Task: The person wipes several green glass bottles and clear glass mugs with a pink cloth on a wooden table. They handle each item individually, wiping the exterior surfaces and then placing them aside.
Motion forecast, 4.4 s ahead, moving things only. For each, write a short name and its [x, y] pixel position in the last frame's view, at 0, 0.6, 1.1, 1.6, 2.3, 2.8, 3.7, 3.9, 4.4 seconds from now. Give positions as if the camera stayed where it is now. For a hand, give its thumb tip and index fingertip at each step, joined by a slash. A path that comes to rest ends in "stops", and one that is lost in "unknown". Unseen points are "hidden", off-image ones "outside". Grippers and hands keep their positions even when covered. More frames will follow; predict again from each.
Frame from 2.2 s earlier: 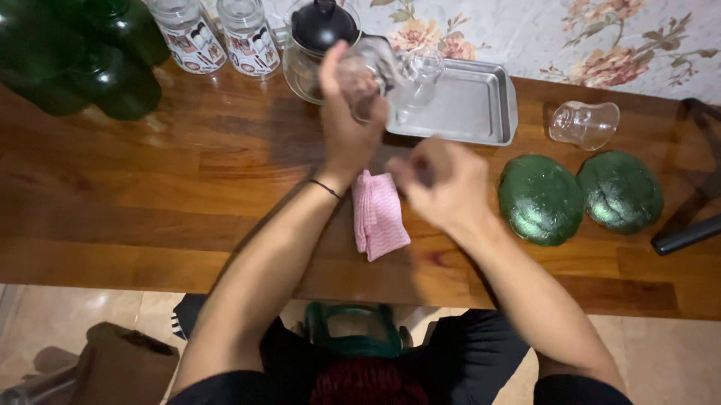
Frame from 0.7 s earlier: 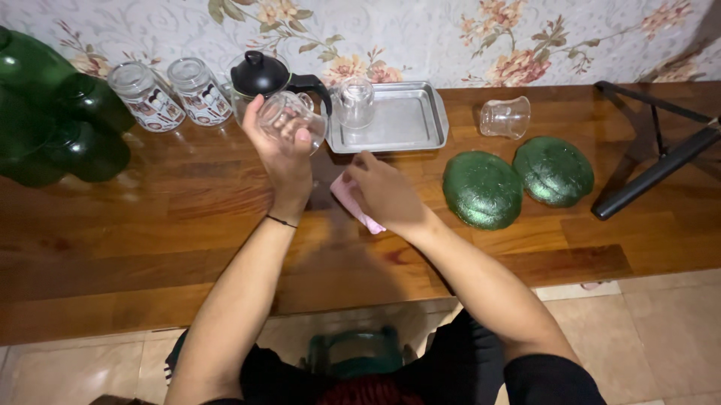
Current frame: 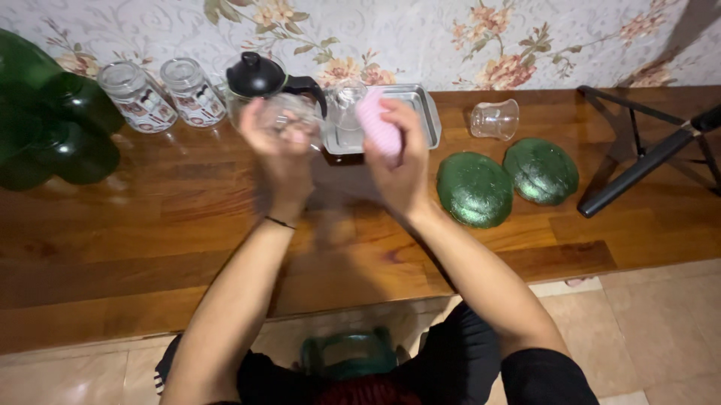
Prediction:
clear glass mug: [291, 121] [326, 121] [358, 150] [351, 155] [365, 166] [361, 165] [365, 166] [365, 167] [359, 160]
pink cloth: [380, 124] [371, 144] [393, 133] [372, 151] [387, 132] [381, 127] [383, 131] [382, 132] [366, 124]
left hand: [300, 131]/[258, 101] [355, 147]/[303, 98] [367, 170]/[347, 121] [362, 175]/[347, 129] [380, 192]/[362, 115] [378, 185]/[359, 112] [379, 186]/[366, 117] [379, 186]/[366, 117] [373, 181]/[357, 114]
right hand: [367, 150]/[375, 119] [368, 163]/[366, 121] [391, 155]/[382, 116] [389, 170]/[368, 138] [406, 158]/[391, 132] [410, 324]/[397, 321] [455, 402]/[426, 402] [444, 394]/[413, 392] [398, 173]/[382, 144]

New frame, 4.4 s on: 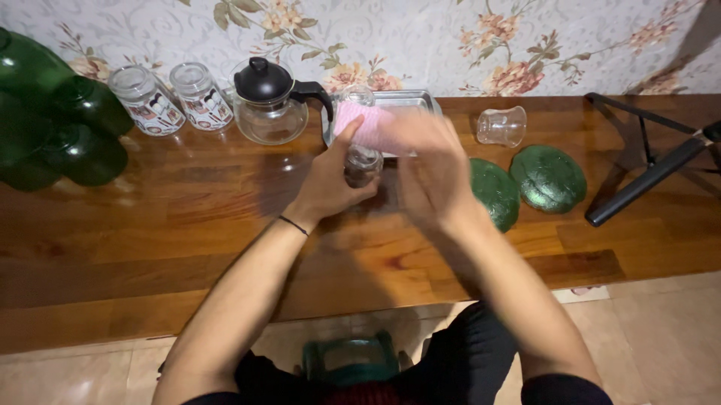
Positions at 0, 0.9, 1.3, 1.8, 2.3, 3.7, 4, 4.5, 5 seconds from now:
clear glass mug: [363, 163] [355, 146] [352, 148] [350, 151] [354, 146] [336, 148] [334, 140] [328, 135] [324, 128]
pink cloth: [370, 127] [386, 138] [379, 145] [379, 148] [381, 143] [367, 160] [380, 151] [379, 144] [390, 129]
left hand: [376, 184]/[360, 116] [370, 164]/[348, 115] [367, 163]/[349, 116] [369, 168]/[350, 119] [368, 163]/[345, 116] [344, 156]/[321, 115] [342, 146]/[321, 113] [335, 143]/[306, 108] [342, 137]/[302, 102]
right hand: [401, 177]/[384, 148] [395, 164]/[381, 135] [393, 172]/[379, 141] [393, 174]/[372, 145] [396, 164]/[379, 129] [375, 163]/[362, 140] [388, 156]/[372, 132] [380, 159]/[374, 121] [394, 149]/[384, 114]

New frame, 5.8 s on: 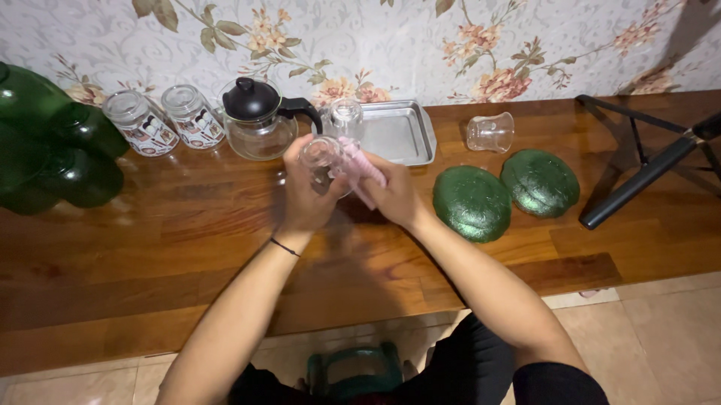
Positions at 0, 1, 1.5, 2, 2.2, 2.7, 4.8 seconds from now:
clear glass mug: [327, 163] [324, 165] [319, 164] [336, 167] [343, 168] [338, 168] [354, 192]
pink cloth: [362, 171] [359, 145] [355, 150] [361, 167] [368, 161] [359, 167] [377, 177]
left hand: [347, 176]/[310, 135] [339, 172]/[305, 137] [329, 166]/[302, 137] [352, 185]/[331, 140] [352, 189]/[336, 142] [353, 189]/[333, 138] [372, 203]/[355, 155]
right hand: [361, 175]/[345, 158] [382, 173]/[353, 147] [379, 181]/[351, 152] [382, 183]/[361, 151] [378, 179]/[361, 141] [376, 190]/[353, 145] [635, 171]/[679, 163]

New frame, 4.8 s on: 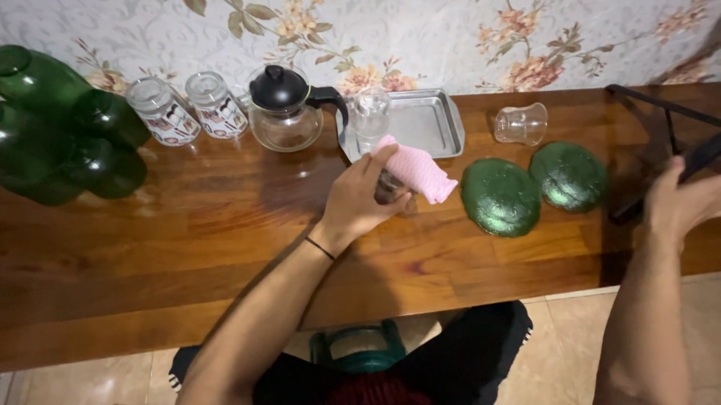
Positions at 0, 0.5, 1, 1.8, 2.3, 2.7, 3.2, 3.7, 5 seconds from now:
clear glass mug: [391, 185] [393, 184] [392, 184] [374, 157] [370, 163] [370, 160] [373, 158] [371, 163] [377, 170]
pink cloth: [416, 170] [416, 168] [416, 167] [396, 154] [391, 168] [389, 152] stops
black tripod stand: [689, 164] [701, 164] [688, 151] [671, 211] stops
left hand: [408, 196]/[395, 147] [406, 198]/[394, 146] [406, 198]/[392, 143] [384, 178]/[364, 123] [378, 174]/[375, 128] [377, 174]/[368, 130] [379, 175]/[368, 129] [382, 177]/[367, 130] [390, 186]/[377, 125]
right hand: [675, 169]/outside [703, 168]/outside [709, 149]/outside [406, 175]/[392, 140] [410, 187]/[392, 151] [407, 181]/[387, 145] [409, 171]/[391, 139] [408, 173]/[388, 139] [401, 169]/[391, 136]

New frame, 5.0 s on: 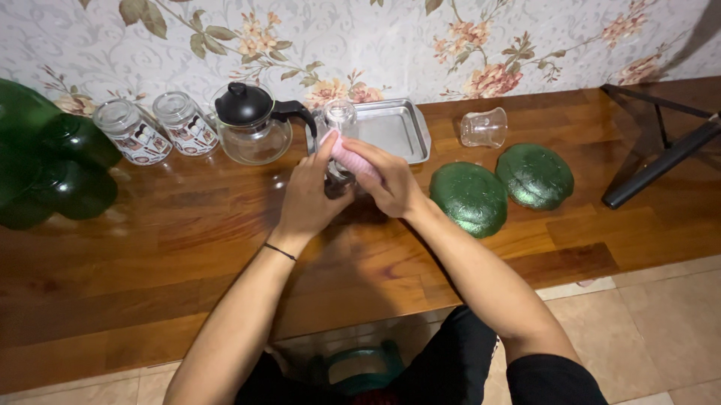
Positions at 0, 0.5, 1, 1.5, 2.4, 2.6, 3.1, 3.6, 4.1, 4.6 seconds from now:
clear glass mug: [338, 175] [339, 176] [335, 168] [322, 158] [325, 161] [322, 156] [318, 166] [328, 166] [333, 178] [332, 188]
pink cloth: [351, 156] [352, 159] [343, 148] [344, 146] [353, 159] [329, 178] [341, 170] [354, 161] [353, 173] [352, 178]
left hand: [353, 191]/[334, 132] [352, 192]/[334, 135] [346, 180]/[325, 132] [346, 174]/[299, 125] [337, 178]/[321, 133] [332, 166]/[314, 129] [336, 170]/[315, 130] [348, 176]/[315, 132] [354, 191]/[327, 151] [349, 197]/[323, 157]
right hand: [361, 174]/[348, 142] [356, 173]/[348, 143] [355, 173]/[344, 139] [361, 166]/[354, 137] [362, 184]/[348, 142] [348, 197]/[330, 160] [359, 196]/[340, 148] [375, 179]/[352, 148] [353, 194]/[354, 153] [361, 189]/[353, 158]

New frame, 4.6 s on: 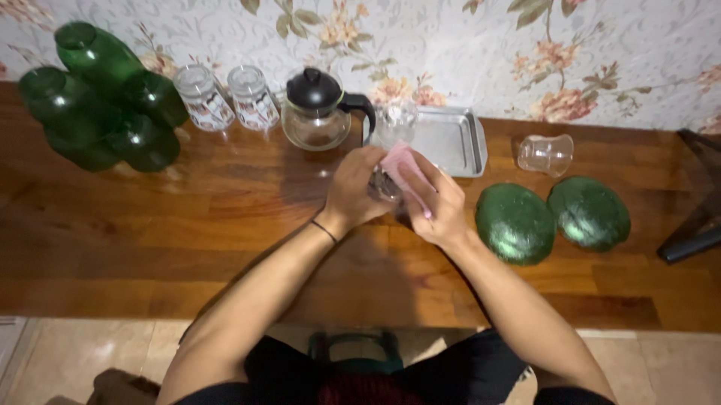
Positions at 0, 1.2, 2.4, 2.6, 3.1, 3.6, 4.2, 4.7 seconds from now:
pink cloth: [408, 177] [411, 181] [407, 180] [410, 174] [413, 174] [415, 174] [414, 191] [410, 182]
left hand: [399, 195]/[383, 151] [400, 201]/[389, 154] [397, 200]/[382, 154] [396, 196]/[382, 150] [398, 196]/[387, 149] [400, 207]/[393, 161] [406, 207]/[385, 160] [363, 173]/[370, 150]
right hand: [414, 189]/[414, 158] [424, 199]/[410, 174] [425, 202]/[405, 170] [427, 196]/[416, 159] [431, 203]/[412, 179] [433, 200]/[409, 184] [432, 220]/[411, 197] [425, 210]/[407, 188]

